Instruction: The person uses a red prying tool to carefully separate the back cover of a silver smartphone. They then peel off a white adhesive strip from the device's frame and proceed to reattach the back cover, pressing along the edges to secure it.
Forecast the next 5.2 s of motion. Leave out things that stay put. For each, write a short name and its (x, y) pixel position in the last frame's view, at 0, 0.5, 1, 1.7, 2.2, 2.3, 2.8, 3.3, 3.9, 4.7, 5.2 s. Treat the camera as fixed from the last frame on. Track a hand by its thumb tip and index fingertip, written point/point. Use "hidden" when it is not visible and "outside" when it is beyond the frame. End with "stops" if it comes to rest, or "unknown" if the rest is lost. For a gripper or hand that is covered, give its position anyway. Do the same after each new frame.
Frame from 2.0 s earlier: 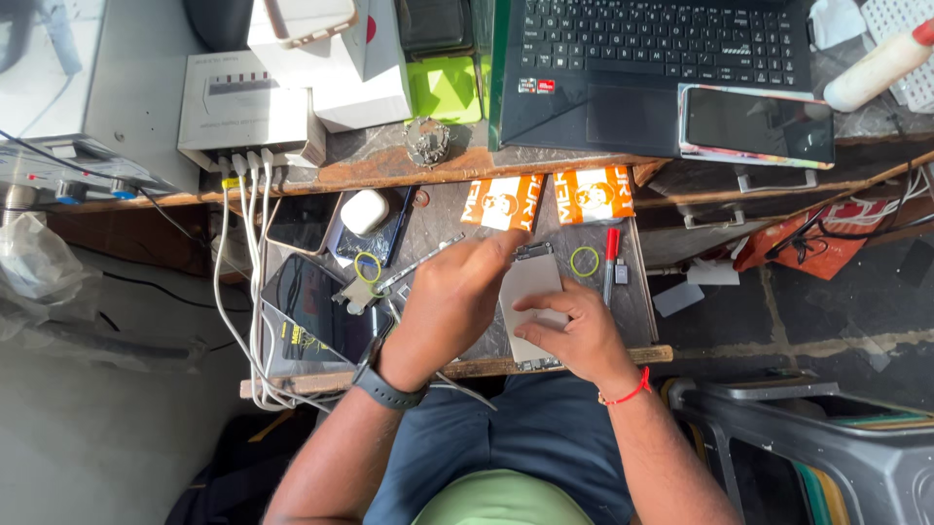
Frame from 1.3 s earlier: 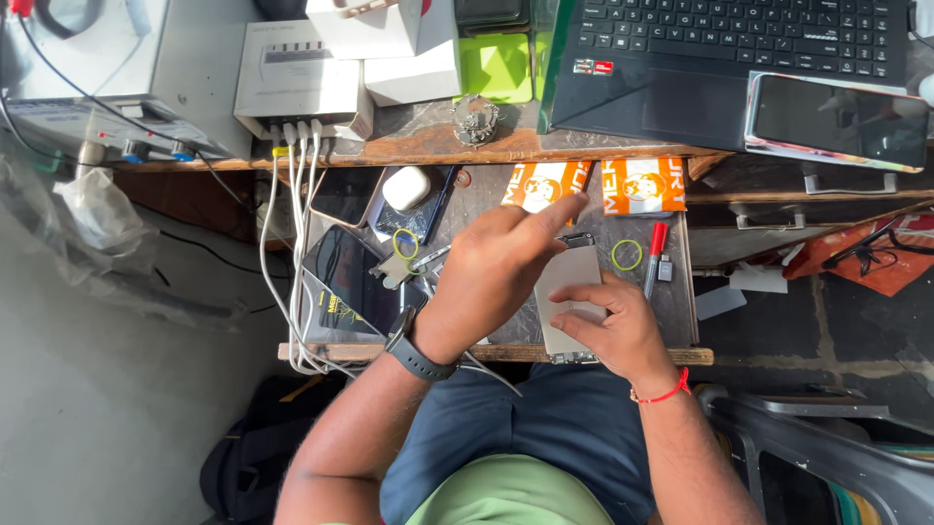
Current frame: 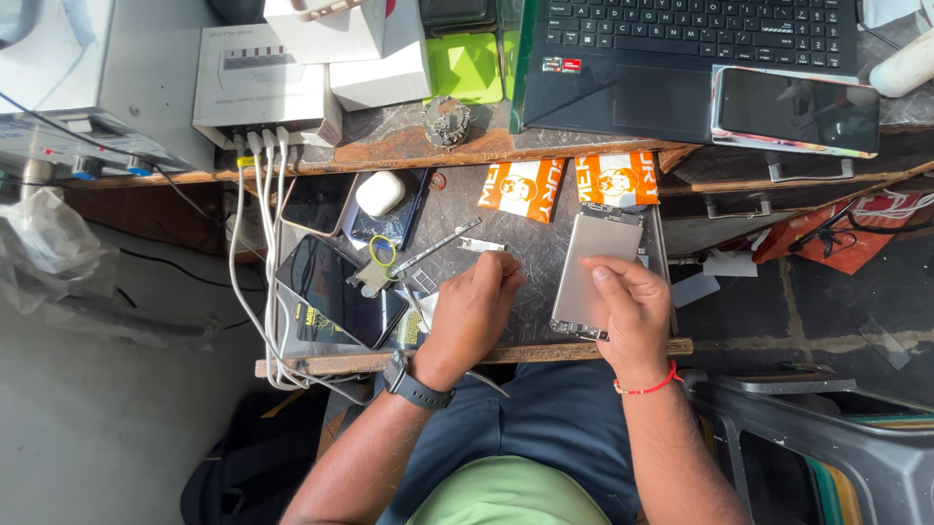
silver smartphone: (598, 273) (589, 274) (586, 274) (586, 278) (572, 284) (573, 283) (570, 285) (572, 285) (562, 296) (559, 296) (554, 298)
thin red screwdriver tool: hidden (517, 266) (506, 267) (507, 273) (512, 290) (518, 299) (523, 309) (521, 308) (534, 261) (554, 241) hidden
left hand: (521, 276)/(505, 266) (531, 277)/(510, 263) (521, 269)/(496, 255) (510, 273)/(482, 264) (523, 295)/(493, 281) (528, 301)/(499, 292) (540, 314)/(514, 299) (536, 310)/(504, 301) (544, 262)/(512, 254) (549, 241)/(561, 201) (543, 243)/(566, 190)
right hand: (601, 274)/(591, 265) (575, 282)/(576, 268) (569, 283)/(571, 269) (566, 289)/(569, 271) (554, 302)/(555, 289) (554, 301)/(556, 288) (552, 299)/(553, 287) (554, 304)/(557, 290) (540, 321)/(542, 292) (538, 324)/(541, 292) (536, 321)/(537, 285)

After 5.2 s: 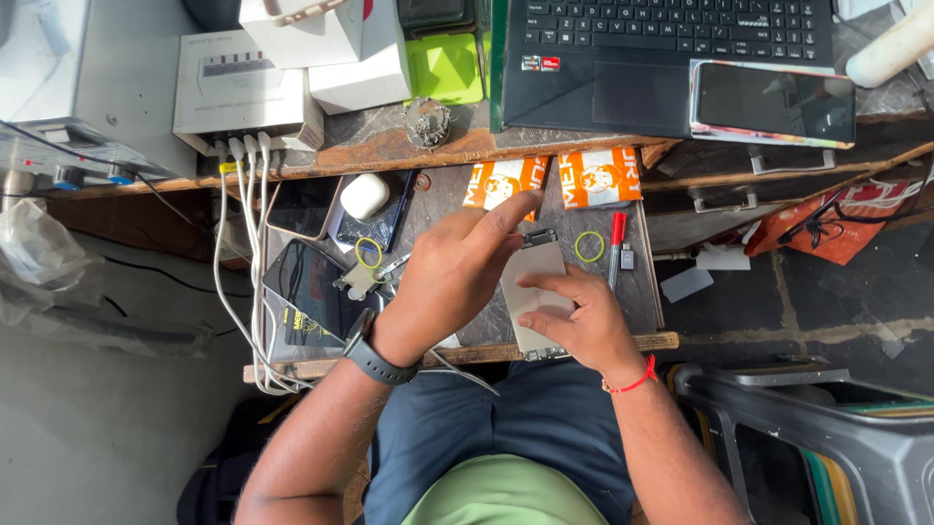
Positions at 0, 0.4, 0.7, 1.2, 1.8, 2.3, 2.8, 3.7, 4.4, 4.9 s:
silver smartphone: (537, 295) (542, 295) (540, 293) (587, 266) (575, 268) (547, 283) (534, 289) (542, 298) (542, 289) (541, 271)
thin red screwdriver tool: hidden hidden hidden (499, 266) (519, 321) stops
small white phone end cover strip: (472, 246) (472, 246) (472, 246) (472, 246) (472, 246) (512, 222) (522, 227) (540, 236) (543, 232) (545, 216)
left hand: (520, 240)/(538, 186) (524, 259)/(550, 205) (521, 255)/(540, 196) (508, 268)/(502, 240) (423, 315)/(428, 312) (498, 228)/(507, 214) (505, 229)/(517, 225) (528, 237)/(520, 232) (530, 234)/(523, 231) (529, 222)/(528, 214)
right hand: (520, 319)/(520, 282) (523, 318)/(521, 283) (541, 294)/(524, 280) (606, 256)/(585, 244) (588, 259)/(569, 247) (552, 274)/(547, 235) (539, 280)/(535, 230) (550, 272)/(547, 239) (561, 248)/(542, 236) (569, 216)/(549, 225)

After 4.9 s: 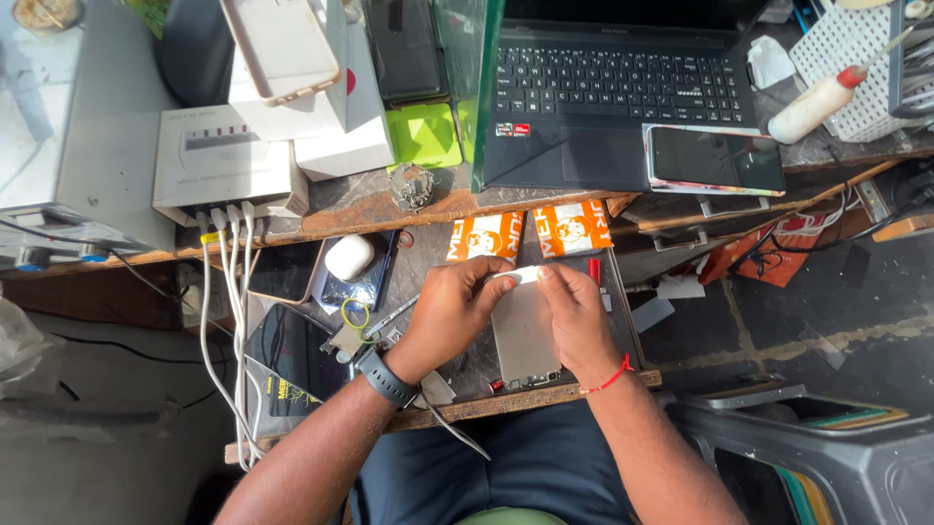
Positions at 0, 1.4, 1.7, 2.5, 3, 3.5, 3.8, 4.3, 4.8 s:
silver smartphone: (524, 328) (507, 322) (510, 324) (477, 306) (483, 310) (482, 311) (486, 308) (485, 314) (504, 316)
left hand: (510, 284)/(507, 276) (507, 277)/(504, 260) (515, 274)/(511, 267) (489, 282)/(482, 272) (508, 292)/(488, 279) (496, 279)/(491, 251) (495, 277)/(503, 240) (492, 275)/(492, 251) (494, 276)/(500, 272)
right hand: (544, 274)/(526, 283) (558, 276)/(531, 276) (561, 279)/(529, 275) (521, 294)/(506, 288) (512, 303)/(504, 303) (521, 297)/(501, 285) (524, 294)/(503, 274) (515, 305)/(497, 284) (537, 284)/(529, 265)

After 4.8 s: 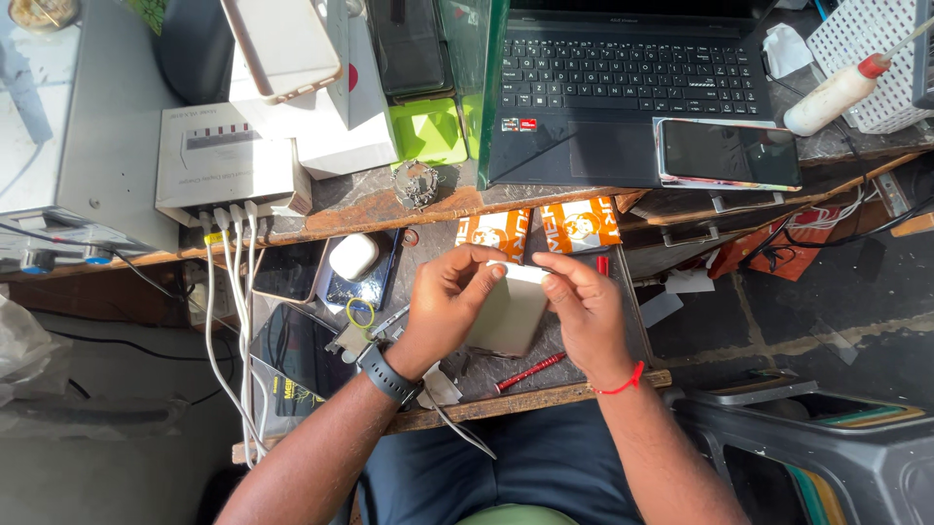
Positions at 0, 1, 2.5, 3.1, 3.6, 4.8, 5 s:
silver smartphone: (509, 311) (522, 334) stops
small white phone end cover strip: (521, 273) (526, 297) stops
left hand: (500, 270)/(506, 265) (503, 309)/(498, 302) (510, 308)/(504, 298) (510, 311)/(503, 303) (508, 306)/(500, 300) stops
right hand: (543, 278)/(535, 258) (550, 291)/(538, 283) (546, 304)/(543, 293) (561, 301)/(548, 288) (561, 292)/(544, 287) stops

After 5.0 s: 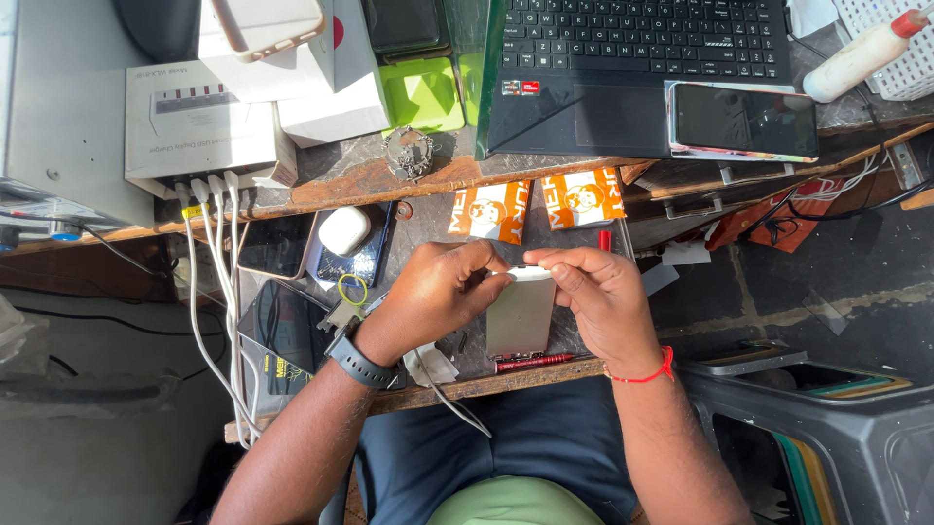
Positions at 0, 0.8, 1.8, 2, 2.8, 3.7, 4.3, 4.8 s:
silver smartphone: (520, 314) (520, 311) (523, 301) (523, 300) (530, 322) (532, 279) (532, 277) (525, 277)
small white phone end cover strip: (528, 273) (525, 268) (524, 269) (526, 273) (534, 291) (564, 250) (566, 256) (568, 262)
left hand: (508, 283)/(496, 275) (507, 280)/(494, 273) (500, 273)/(510, 277) (504, 282)/(507, 276) (519, 310)/(510, 299) (513, 299)/(519, 278) (511, 297)/(524, 274) (505, 296)/(516, 274)
right hand: (559, 267)/(541, 263) (548, 269)/(541, 259) (550, 270)/(537, 261) (551, 269)/(541, 261) (554, 297)/(550, 280) (576, 266)/(578, 227) (578, 247)/(544, 255) (576, 265)/(547, 236)

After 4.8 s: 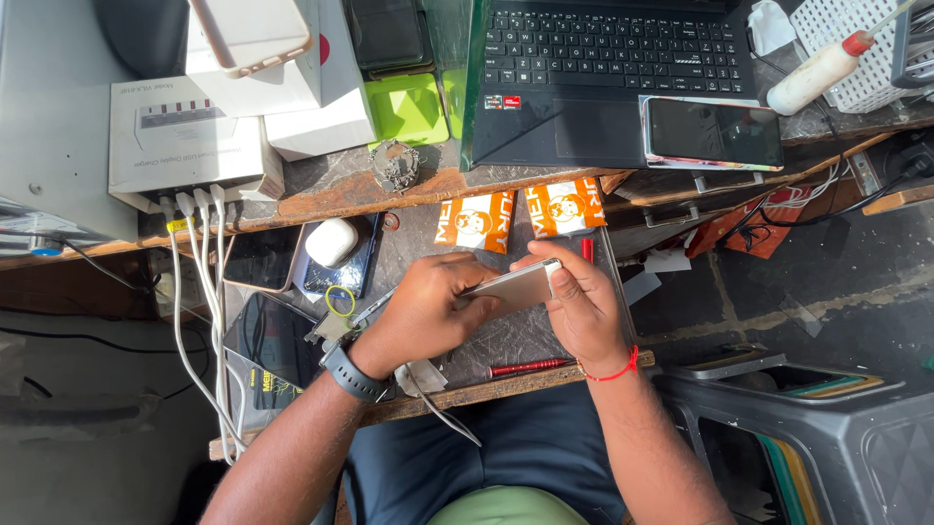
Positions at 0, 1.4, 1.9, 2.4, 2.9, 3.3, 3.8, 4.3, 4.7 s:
silver smartphone: (512, 289) (512, 299) (529, 302) (526, 310) (531, 313) (524, 303) (498, 294) (498, 287) (492, 284)
small white phone end cover strip: (553, 273) (552, 287) (544, 301) (531, 307) (531, 311) (524, 293) (498, 291) (498, 283) (494, 279)
left hand: (494, 308)/(503, 286) (492, 312)/(503, 291) (510, 324)/(514, 298) (512, 319)/(503, 308) (514, 328)/(503, 312) (498, 302)/(487, 299) (509, 306)/(511, 285) (512, 293)/(506, 281) (510, 290)/(508, 273)
right hand: (562, 276)/(533, 248) (548, 285)/(551, 274) (524, 305)/(540, 288) (518, 315)/(526, 295) (544, 321)/(529, 303) (546, 299)/(530, 289) (512, 298)/(516, 283) (514, 291)/(511, 280) (512, 294)/(512, 270)

